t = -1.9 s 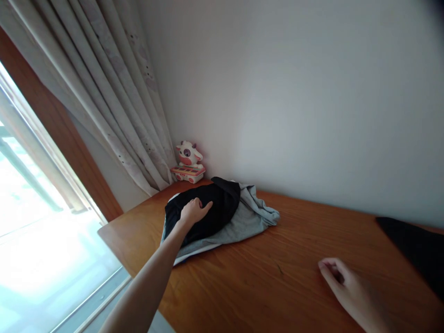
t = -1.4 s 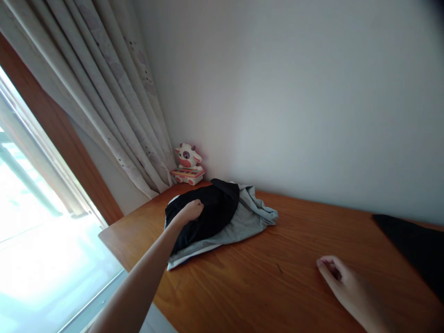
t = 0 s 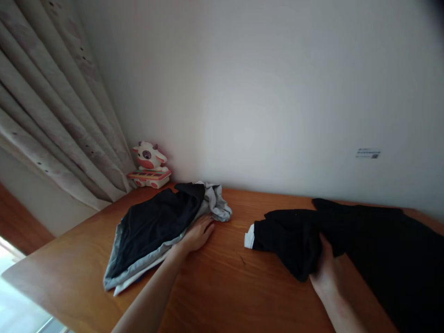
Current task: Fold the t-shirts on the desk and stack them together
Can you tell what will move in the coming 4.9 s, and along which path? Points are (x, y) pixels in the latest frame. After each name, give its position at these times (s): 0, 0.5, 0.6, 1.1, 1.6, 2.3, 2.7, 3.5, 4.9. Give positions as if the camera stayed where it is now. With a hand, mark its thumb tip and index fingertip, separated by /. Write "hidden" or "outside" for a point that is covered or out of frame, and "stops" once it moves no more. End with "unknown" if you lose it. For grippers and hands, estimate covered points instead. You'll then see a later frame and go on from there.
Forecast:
black t-shirt with red logo and white trim: (291, 240) (293, 245) (293, 246) (272, 239) (266, 245) (261, 240) (258, 245) (250, 248) (268, 258)
left hand: (215, 228)/(217, 223) (221, 219)/(218, 214) (263, 244)/(259, 225) (231, 217)/(234, 218) (237, 223)/(231, 216) (213, 213)/(210, 210) (233, 233)/(241, 223) (250, 232)/(252, 227) (232, 218)/(229, 209)

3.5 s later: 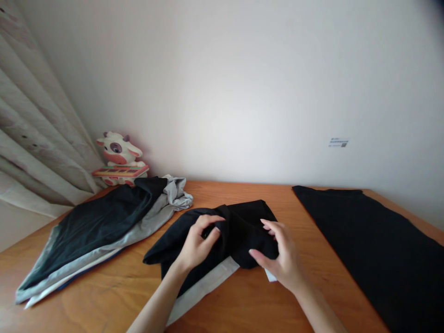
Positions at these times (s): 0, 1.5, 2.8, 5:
black t-shirt with red logo and white trim: (219, 245) (237, 255) (254, 275) (243, 226)
left hand: (218, 227)/(223, 220) (198, 212)/(198, 201) (200, 204)/(202, 194) (175, 192)/(170, 188)
right hand: (255, 245)/(262, 221) (303, 221)/(282, 211) unknown

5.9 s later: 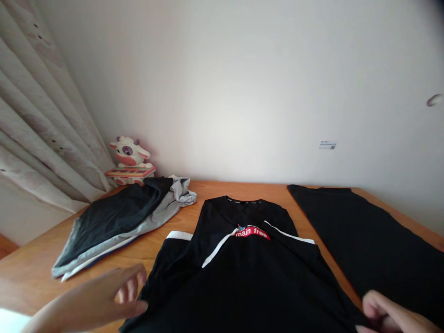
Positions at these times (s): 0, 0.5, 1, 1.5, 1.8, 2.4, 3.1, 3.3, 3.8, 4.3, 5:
black t-shirt with red logo and white trim: (248, 268) (249, 265) (247, 261) stops

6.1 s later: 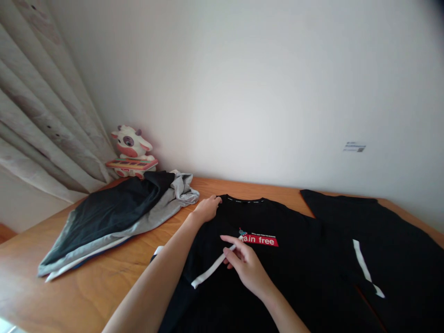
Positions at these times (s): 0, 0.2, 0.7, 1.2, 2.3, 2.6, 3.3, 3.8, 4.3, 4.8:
left hand: (217, 206)/(221, 203) (211, 201)/(216, 200) (220, 214)/(218, 205) (230, 224)/(226, 212) (233, 223)/(235, 216) (249, 244)/(252, 231) (258, 261)/(265, 262) (269, 219)/(264, 217) (287, 206)/(286, 208) (283, 215)/(286, 206)
right hand: (223, 248)/(218, 239) (216, 256)/(212, 248) (208, 284)/(202, 280) (240, 240)/(240, 257) (288, 267)/(278, 251) (305, 283)/(292, 271) (325, 286)/(307, 262) (330, 291)/(308, 267) (331, 286)/(315, 267) (322, 283)/(309, 270)

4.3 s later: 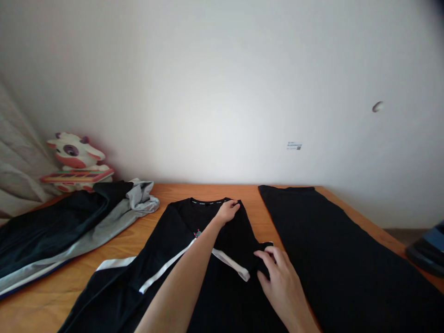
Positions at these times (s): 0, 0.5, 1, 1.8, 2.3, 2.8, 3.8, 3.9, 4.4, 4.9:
left hand: (241, 204)/(242, 205) (239, 213)/(242, 204) (234, 214)/(233, 208) (231, 231)/(233, 224) (252, 223)/(244, 209) (242, 211)/(238, 206) (229, 224)/(221, 225) (231, 216)/(226, 221) (238, 213)/(234, 218) (248, 205)/(246, 203)
right hand: (267, 269)/(255, 255) (258, 268)/(248, 259) (261, 277)/(246, 268) (252, 278)/(243, 279) (253, 277)/(246, 281) (254, 274)/(247, 277) (252, 277)/(241, 275) (251, 276)/(242, 275) (250, 272)/(243, 275) (252, 271)/(247, 264)

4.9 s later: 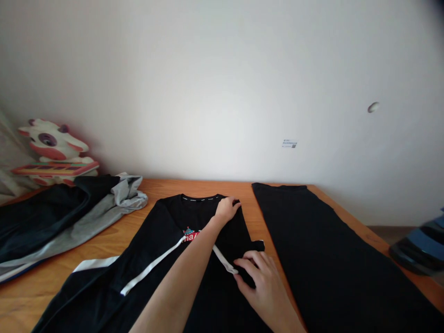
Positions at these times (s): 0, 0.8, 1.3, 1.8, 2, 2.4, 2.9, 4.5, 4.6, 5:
black t-shirt with red logo and white trim: (196, 270) (185, 292) (178, 295) (186, 288) (182, 293) (138, 297) (138, 297) (138, 297) (138, 297) (148, 280)
left hand: (240, 203)/(239, 201) (217, 222)/(211, 217) (213, 227)/(214, 224) (235, 227)/(233, 215) (222, 228)/(223, 215) (123, 272)/(102, 295) (158, 240)/(162, 230) outside/(71, 312) outside/(57, 322) outside
right hand: (241, 271)/(235, 264) (241, 273)/(230, 270) (239, 275)/(230, 273) (235, 281)/(228, 278) (234, 282)/(228, 276) (251, 258)/(250, 252) (228, 238)/(230, 230) (225, 246)/(228, 246) (247, 270)/(253, 258) (276, 310)/(279, 300)

